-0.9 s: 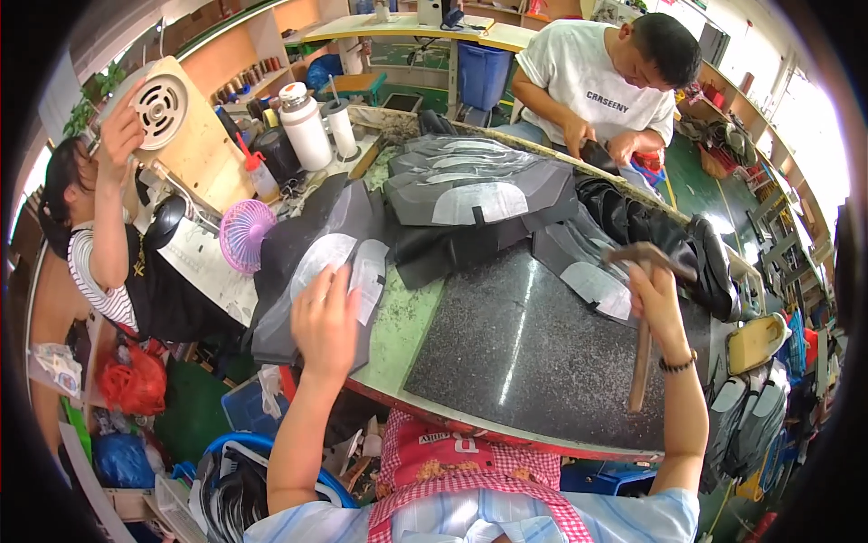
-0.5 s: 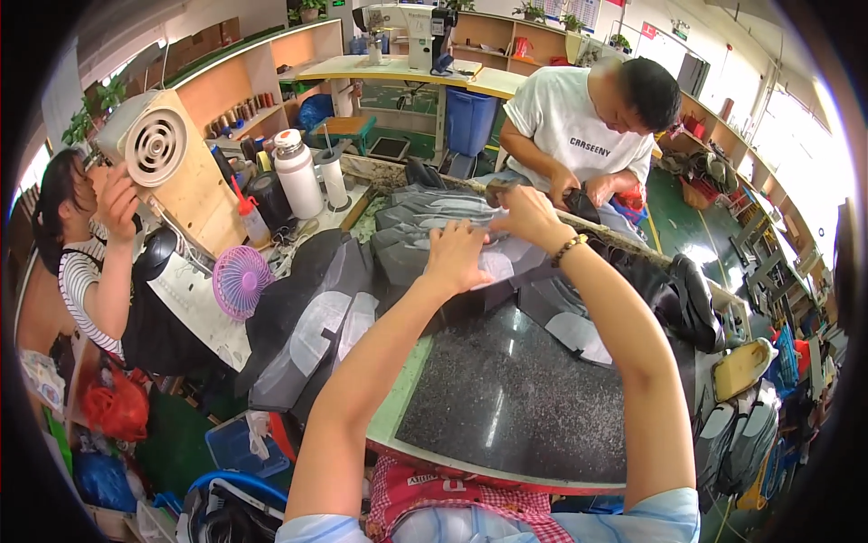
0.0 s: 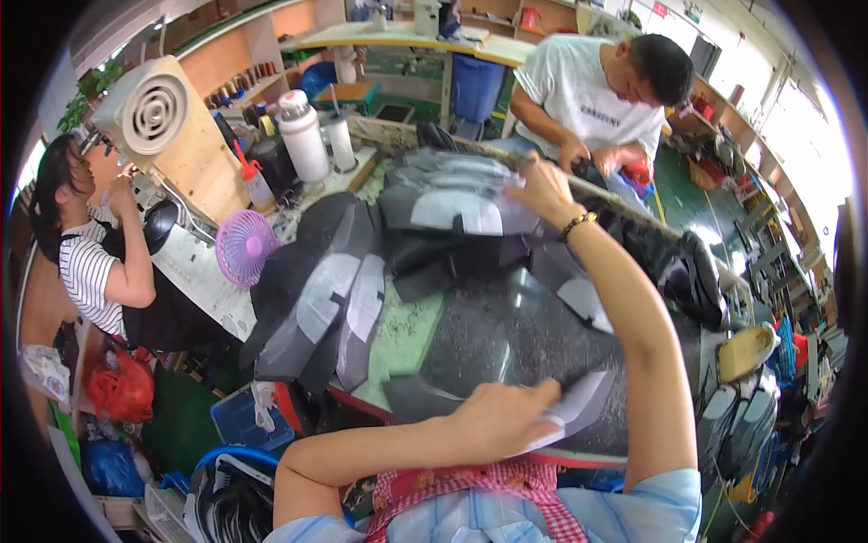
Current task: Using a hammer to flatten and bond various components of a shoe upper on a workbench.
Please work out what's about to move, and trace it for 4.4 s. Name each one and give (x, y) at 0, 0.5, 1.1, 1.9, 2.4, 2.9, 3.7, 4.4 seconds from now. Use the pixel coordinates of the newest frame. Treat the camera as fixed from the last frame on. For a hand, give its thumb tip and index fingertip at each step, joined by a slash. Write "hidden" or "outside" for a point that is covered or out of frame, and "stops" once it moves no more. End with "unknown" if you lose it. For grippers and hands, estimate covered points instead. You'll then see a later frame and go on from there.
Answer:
wooden-handled hammer: (529, 176) (567, 408) (568, 376) (548, 398) (582, 363) (587, 374) (537, 412) (574, 384)
gray shoe upper piece with white patch: (522, 414) (478, 421) (483, 425) (490, 427) (525, 413) (523, 410) (504, 425) (533, 415)
left hand: (551, 435)/(539, 410) (505, 406)/(505, 378) (510, 389)/(513, 381) (492, 416)/(497, 398) (533, 389)/(534, 374) (499, 414)/(513, 388) (480, 420)/(485, 410) (486, 423)/(495, 412)
right hand: (507, 189)/(525, 170) (541, 419)/(541, 405) (546, 389)/(542, 377) (536, 402)/(523, 388) (563, 375)/(558, 363) (561, 381)/(558, 370) (528, 418)/(518, 401) (553, 399)/(543, 387)

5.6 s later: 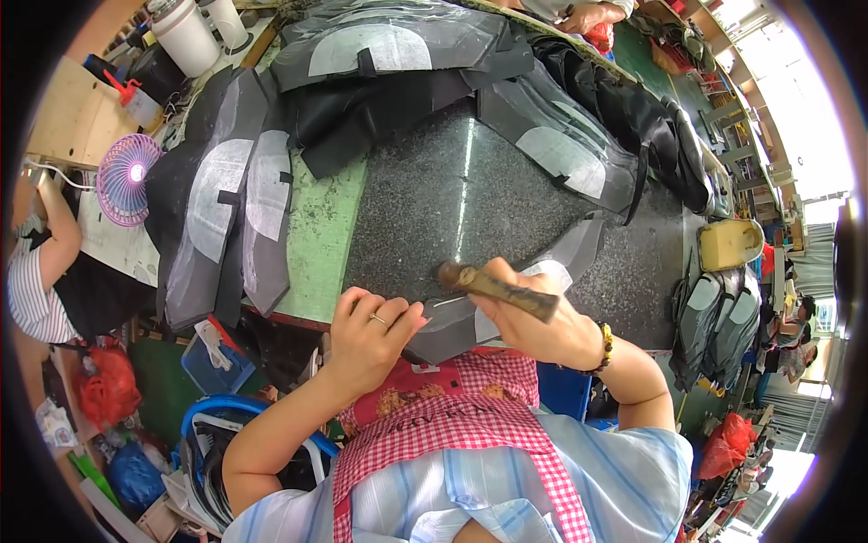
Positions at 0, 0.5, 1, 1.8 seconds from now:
wooden-handled hammer: (510, 293) (475, 309) (629, 224) (531, 38)
gray shoe upper piece with white patch: (526, 288) (529, 283) (535, 278) (223, 200)
left hand: (416, 323)/(418, 307) (419, 319)/(415, 305) (509, 314)/(505, 253) (377, 68)/(333, 27)
right hand: (477, 311)/(472, 295) (458, 317)/(436, 291) (599, 197)/(592, 188) (499, 51)/(502, 41)

